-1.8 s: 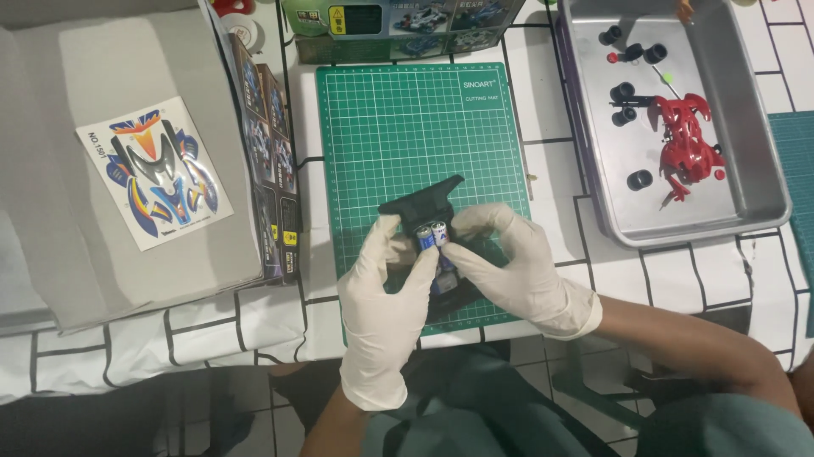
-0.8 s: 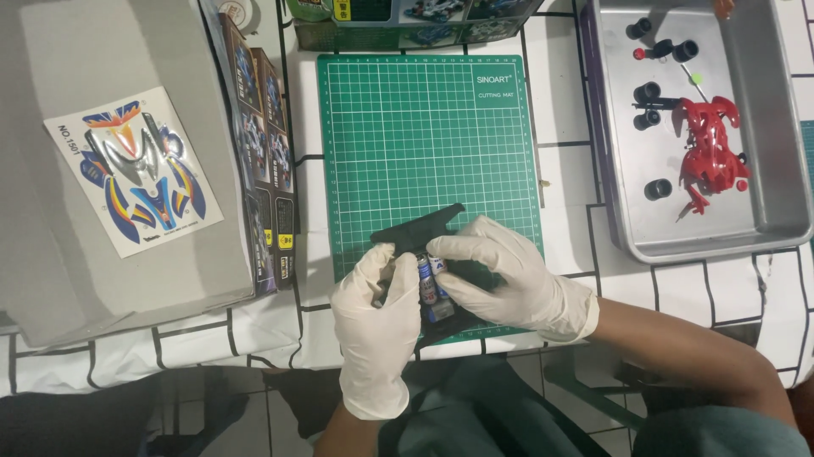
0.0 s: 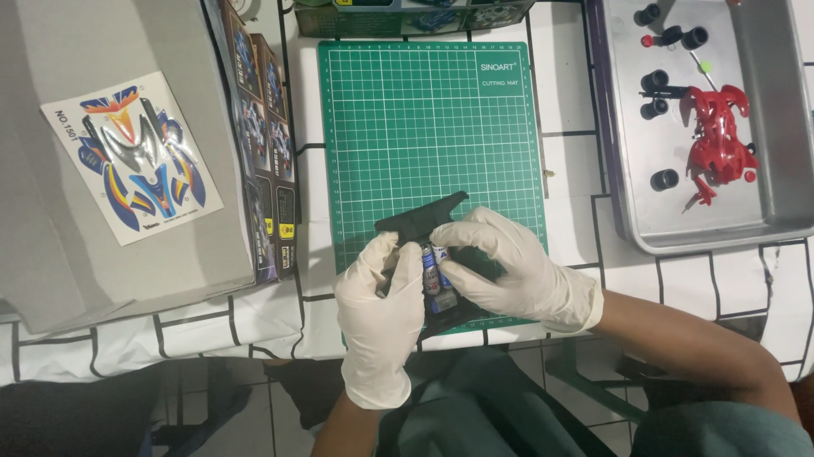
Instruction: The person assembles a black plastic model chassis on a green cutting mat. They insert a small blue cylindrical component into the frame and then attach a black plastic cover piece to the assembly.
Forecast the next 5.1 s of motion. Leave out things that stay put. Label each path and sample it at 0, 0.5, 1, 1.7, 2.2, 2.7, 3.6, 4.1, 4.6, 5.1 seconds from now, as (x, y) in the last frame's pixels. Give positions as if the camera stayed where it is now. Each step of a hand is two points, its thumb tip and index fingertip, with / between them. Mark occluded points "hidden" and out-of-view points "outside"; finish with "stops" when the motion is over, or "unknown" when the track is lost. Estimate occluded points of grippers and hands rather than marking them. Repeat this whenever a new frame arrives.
pair of blue batteries: (434, 268) (434, 267) (436, 263) (438, 241) (446, 241) (448, 245) (394, 309) outside (12, 264) outside
left hand: (413, 253)/(398, 236) (414, 253)/(400, 235) (417, 243)/(404, 229) (417, 230)/(404, 211) (431, 256)/(433, 204) (443, 265)/(445, 224) (405, 305)/(391, 273) outside (26, 241)/(43, 229) outside
right hand: (444, 259)/(441, 238) (443, 258)/(443, 237) (440, 253)/(433, 227) (445, 241)/(443, 204) (444, 250)/(448, 220) (444, 257)/(442, 217) (483, 235)/(471, 214) stops

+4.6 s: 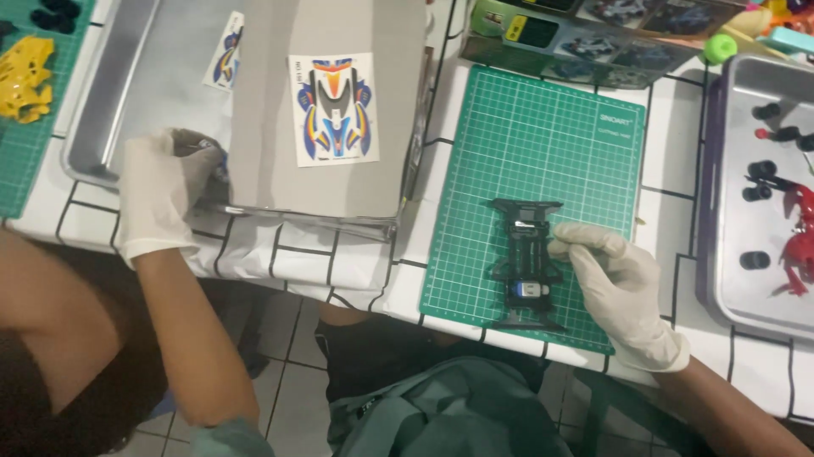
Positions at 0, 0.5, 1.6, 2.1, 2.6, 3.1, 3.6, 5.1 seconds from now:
left hand: (211, 157)/(221, 153) (185, 172)/(179, 143) (497, 260)/(515, 227) (503, 250)/(518, 217) (510, 251)/(507, 237) (500, 259)/(511, 230) (497, 270)/(510, 226) (499, 263)/(511, 239)
right hand: (573, 250)/(563, 235) (574, 251)/(566, 237) (543, 237)/(536, 212) (534, 235)/(526, 215) (534, 242)/(533, 211) (544, 235)/(541, 214) (537, 237)/(534, 217) (536, 242)/(524, 232)

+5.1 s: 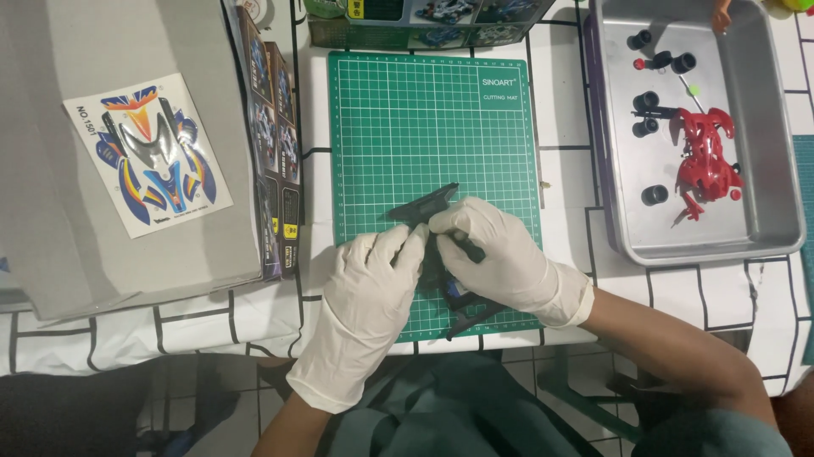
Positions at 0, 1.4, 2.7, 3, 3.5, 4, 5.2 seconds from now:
black plastic model chassis: (445, 264) (447, 257) (433, 273) stops
small black plastic clip: hidden hidden (667, 161) (504, 199) (430, 227) (429, 234) hidden
left hand: (417, 263)/(422, 236) (397, 259)/(418, 229) (392, 261)/(408, 235) (388, 267)/(407, 235) (391, 271)/(413, 241) (390, 272)/(412, 242) (415, 276)/(396, 237)
right hand: (445, 236)/(428, 232) (713, 169)/(698, 152) (668, 158)/(672, 147) (509, 194)/(504, 185) (441, 230)/(429, 223) (440, 233)/(428, 227) (450, 235)/(448, 199)

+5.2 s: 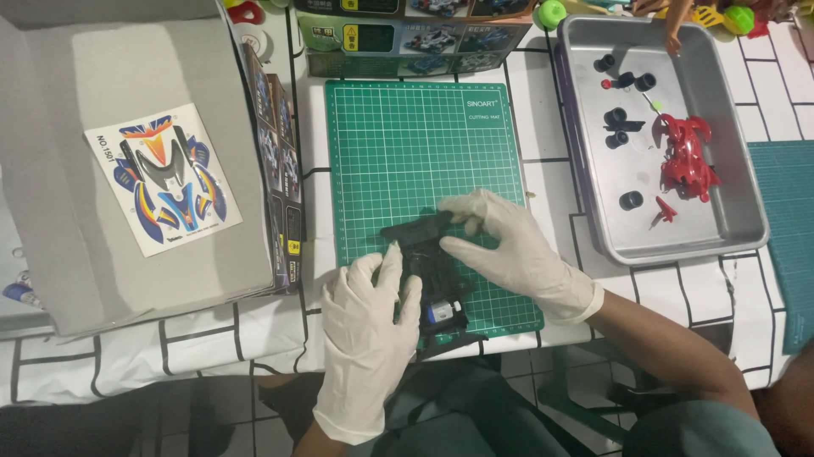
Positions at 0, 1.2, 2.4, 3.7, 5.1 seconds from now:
black plastic model chassis: (431, 282) (448, 278) (397, 280) (406, 278) (415, 275)
black plastic cover piece: (630, 126) (630, 126) (629, 124) (468, 199) (484, 188)
left hand: (413, 282)/(394, 247) (430, 258)/(421, 240) (375, 254)/(360, 237) (382, 256)/(367, 234) (397, 258)/(382, 231)
right hand: (445, 242)/(441, 209) (453, 255)/(450, 216) (661, 128)/(634, 125) (510, 183)/(456, 170) (497, 193)/(487, 165)

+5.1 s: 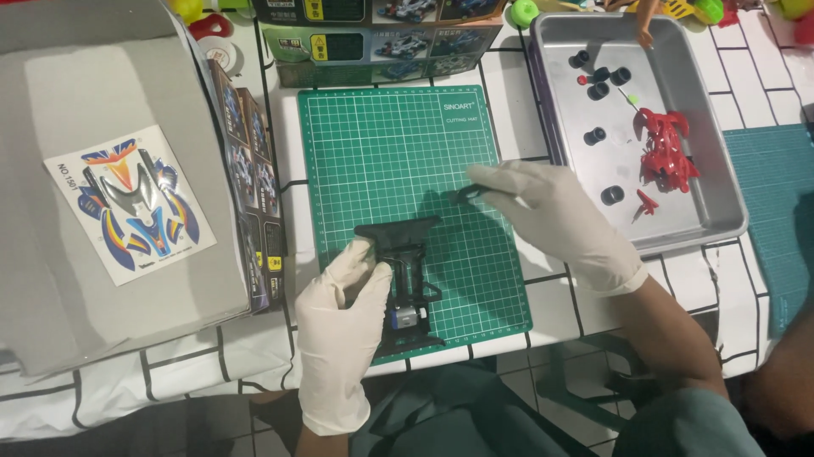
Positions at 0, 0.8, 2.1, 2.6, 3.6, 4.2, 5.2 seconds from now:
black plastic model chassis: (403, 286) (408, 287) (407, 292) (410, 290) (416, 299) (423, 295) (453, 307)
black plastic cover piece: (468, 193) (405, 257) (405, 259) (408, 258) (416, 267) (425, 270) (459, 288)
left hand: (384, 270)/(367, 243) (387, 274)/(375, 244) (385, 272)/(377, 250) (388, 272)/(375, 248) (399, 273)/(390, 260) (396, 282)/(391, 261) (439, 304)/(425, 301)
right hand: (481, 198)/(469, 171) (426, 254)/(421, 239) (438, 262)/(432, 248) (432, 258)/(441, 256) (435, 262)/(446, 267) (445, 282)/(461, 279) (471, 286)/(491, 291)

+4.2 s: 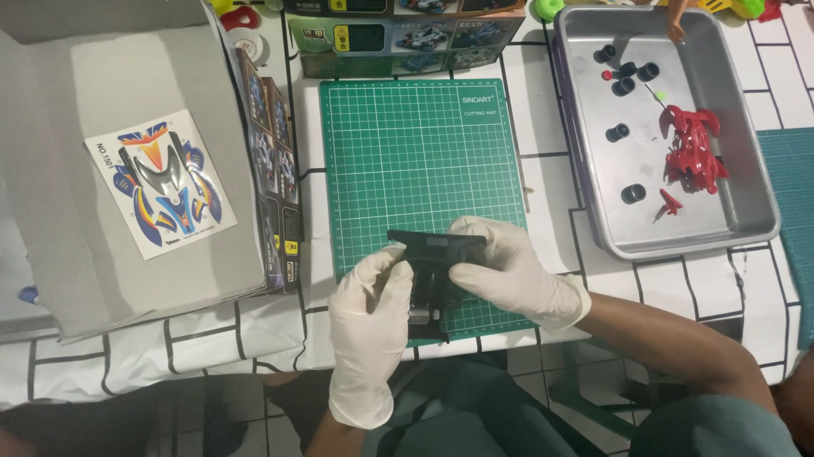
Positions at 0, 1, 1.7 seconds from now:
black plastic model chassis: (431, 284) (460, 296) (444, 282)
black plastic cover piece: (432, 258) (460, 278) (434, 248)
left hand: (405, 270)/(401, 250) (446, 293)/(433, 290) (417, 258)/(411, 253)
right hand: (452, 271)/(469, 270) (478, 276)/(499, 283) (442, 262)/(436, 255)

